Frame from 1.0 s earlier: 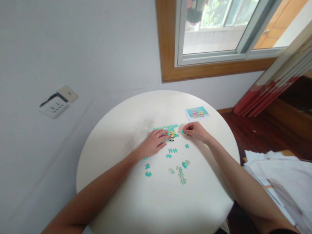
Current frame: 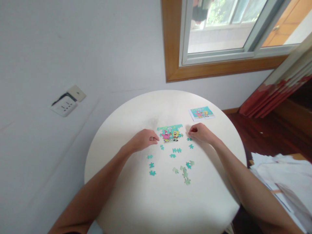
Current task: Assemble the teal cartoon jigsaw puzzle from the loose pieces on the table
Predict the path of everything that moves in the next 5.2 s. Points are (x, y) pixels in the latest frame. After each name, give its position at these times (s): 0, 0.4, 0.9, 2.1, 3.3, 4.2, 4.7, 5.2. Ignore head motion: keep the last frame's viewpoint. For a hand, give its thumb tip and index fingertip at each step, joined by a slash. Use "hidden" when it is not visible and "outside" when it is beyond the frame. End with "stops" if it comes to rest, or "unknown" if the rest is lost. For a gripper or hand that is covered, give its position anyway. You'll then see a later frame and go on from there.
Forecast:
teal jigsaw piece: (150, 157) (150, 157) (154, 154) (182, 131) stops
left hand: (157, 142)/(158, 142) (153, 152)/(154, 151) (151, 157)/(154, 156) (171, 139)/(173, 139) (171, 143)/(174, 137) stops
right hand: (190, 133)/(191, 136) (188, 131)/(190, 135) (188, 131)/(190, 136) (179, 131)/(179, 131) (181, 130)/(179, 130) (183, 129)/(180, 130) (184, 129)/(179, 129) (181, 130)/(180, 131)

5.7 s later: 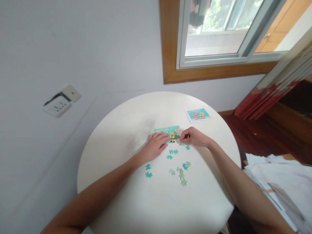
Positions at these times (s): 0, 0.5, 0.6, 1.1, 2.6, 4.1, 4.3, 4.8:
left hand: (167, 144)/(172, 139) (167, 143)/(171, 139) (167, 143)/(171, 139) (158, 137)/(161, 136) (165, 148)/(165, 149) (161, 134)/(164, 135) (160, 134)/(163, 134) (159, 133)/(162, 134)
right hand: (181, 141)/(181, 142) (185, 134)/(177, 136) (185, 136)/(176, 137) (186, 130)/(179, 131) (186, 130)/(180, 131) (191, 177)/(190, 176) (198, 171)/(195, 173) (191, 167)/(185, 166)

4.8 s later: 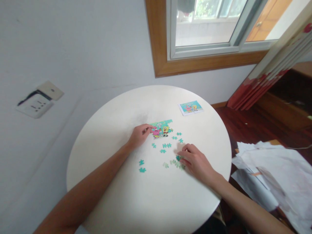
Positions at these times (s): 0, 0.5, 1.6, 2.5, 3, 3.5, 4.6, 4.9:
teal jigsaw piece: (141, 162) (141, 162) (141, 163) (159, 129) (172, 121) (170, 122) stops
left hand: (151, 128)/(154, 129) (150, 129)/(154, 129) (151, 130)/(156, 130) (154, 135)/(160, 133) (155, 139)/(161, 134) (152, 134)/(157, 131) (151, 132)/(154, 129) unknown
right hand: (183, 160)/(178, 159) (177, 156)/(175, 156) (143, 163)/(141, 161) (161, 129)/(160, 130) (171, 121)/(171, 121) (169, 121)/(170, 122) stops

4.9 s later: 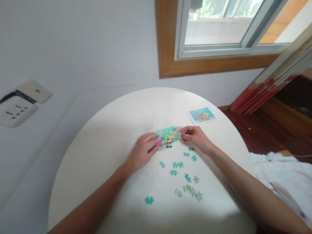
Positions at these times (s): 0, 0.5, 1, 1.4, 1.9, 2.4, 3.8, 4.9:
teal jigsaw piece: (186, 154) (186, 154) (186, 154) (186, 154) (186, 154) (186, 154) (186, 154) (182, 136)
teal jigsaw piece: (179, 135) (181, 134) (180, 133) (179, 135) (179, 137) (190, 138) hidden hidden
right hand: (181, 136)/(180, 134) (181, 135)/(179, 133) (180, 134)/(180, 133) (180, 136)/(179, 136) (180, 136)/(178, 138) (192, 137)/(190, 138) (193, 144)/(188, 146) (183, 137)/(182, 139)

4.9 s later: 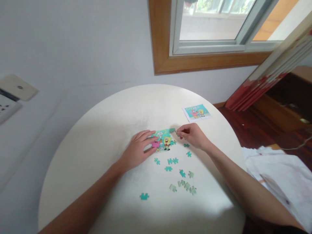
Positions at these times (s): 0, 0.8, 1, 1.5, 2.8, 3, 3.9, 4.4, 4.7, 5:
teal jigsaw piece: (177, 133) (175, 135) (180, 136) (184, 136) (179, 151) stops
left hand: (156, 148)/(159, 140) (156, 148)/(160, 140) (156, 148)/(159, 139) (155, 145)/(157, 137) (155, 144)/(157, 136) (155, 144)/(157, 137) (141, 138)/(148, 130) (148, 138)/(150, 131) (159, 152)/(155, 132) (158, 150)/(157, 132)
right hand: (177, 134)/(177, 136) (176, 135)/(176, 136) (180, 134)/(180, 136) (184, 134)/(184, 135) (181, 145)/(177, 147) (180, 141)/(177, 143) (161, 164)/(157, 163) (164, 159)/(161, 159) (184, 129)/(183, 130) (187, 126)/(185, 128)

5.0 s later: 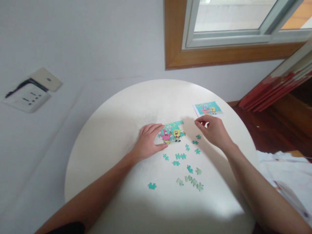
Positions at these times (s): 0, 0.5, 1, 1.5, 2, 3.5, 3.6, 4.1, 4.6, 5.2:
left hand: (166, 144)/(166, 127) (167, 144)/(165, 126) (153, 129)/(155, 124) (152, 129)/(155, 125) (152, 129)/(156, 125) (153, 130)/(156, 126) stops
right hand: (197, 122)/(195, 124) (198, 124)/(196, 124) (198, 125)/(196, 125) (197, 128)/(194, 129) (197, 125)/(194, 126) (197, 132)/(193, 133) (198, 135)/(193, 136) (200, 143)/(197, 145) (201, 145)/(197, 149) (199, 146)/(195, 148)

